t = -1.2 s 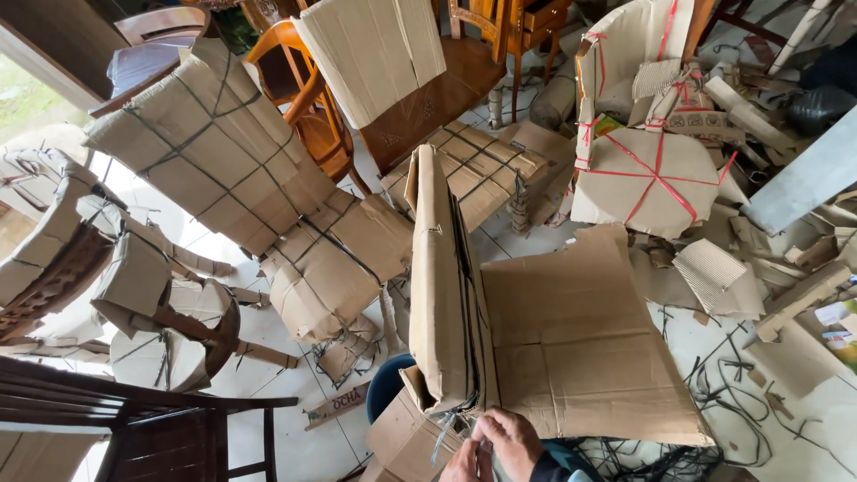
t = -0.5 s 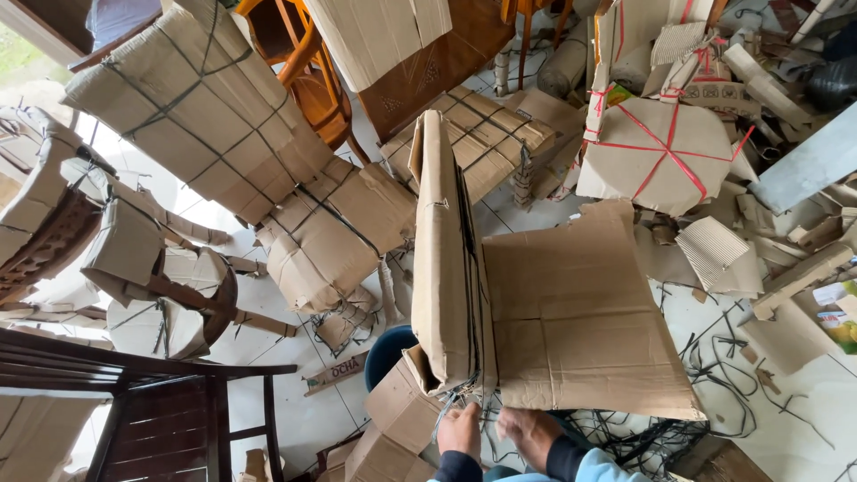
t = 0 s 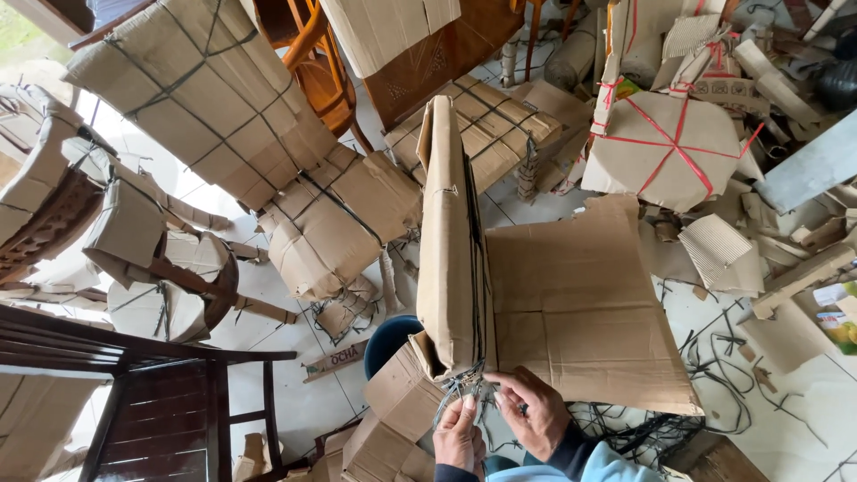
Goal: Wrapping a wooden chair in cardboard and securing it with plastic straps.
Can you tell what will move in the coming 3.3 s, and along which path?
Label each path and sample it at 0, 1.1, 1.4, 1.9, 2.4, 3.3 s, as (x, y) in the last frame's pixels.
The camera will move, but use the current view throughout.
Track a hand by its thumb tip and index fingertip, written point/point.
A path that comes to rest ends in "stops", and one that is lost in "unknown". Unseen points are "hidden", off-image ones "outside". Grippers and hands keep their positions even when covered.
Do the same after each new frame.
left hand: (472, 397)/(476, 399) (487, 410)/(488, 412) (482, 404)/(481, 400) (472, 395)/(478, 405) (465, 387)/(470, 391) (440, 371)/(448, 383)
right hand: (502, 393)/(488, 375) (479, 394)/(492, 406) (501, 396)/(501, 417) (515, 401)/(511, 378) (493, 371)/(487, 385) (467, 383)/(456, 387)

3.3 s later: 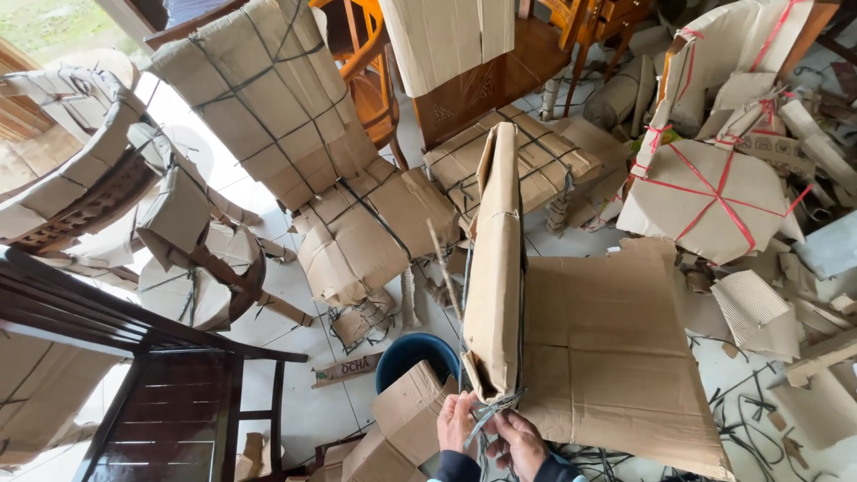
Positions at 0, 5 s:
black plastic strap: (487, 412) (526, 421)
left hand: (466, 394)/(473, 408) (499, 409)/(512, 418)
right hand: (495, 411)/(481, 414) (548, 449)/(536, 451)

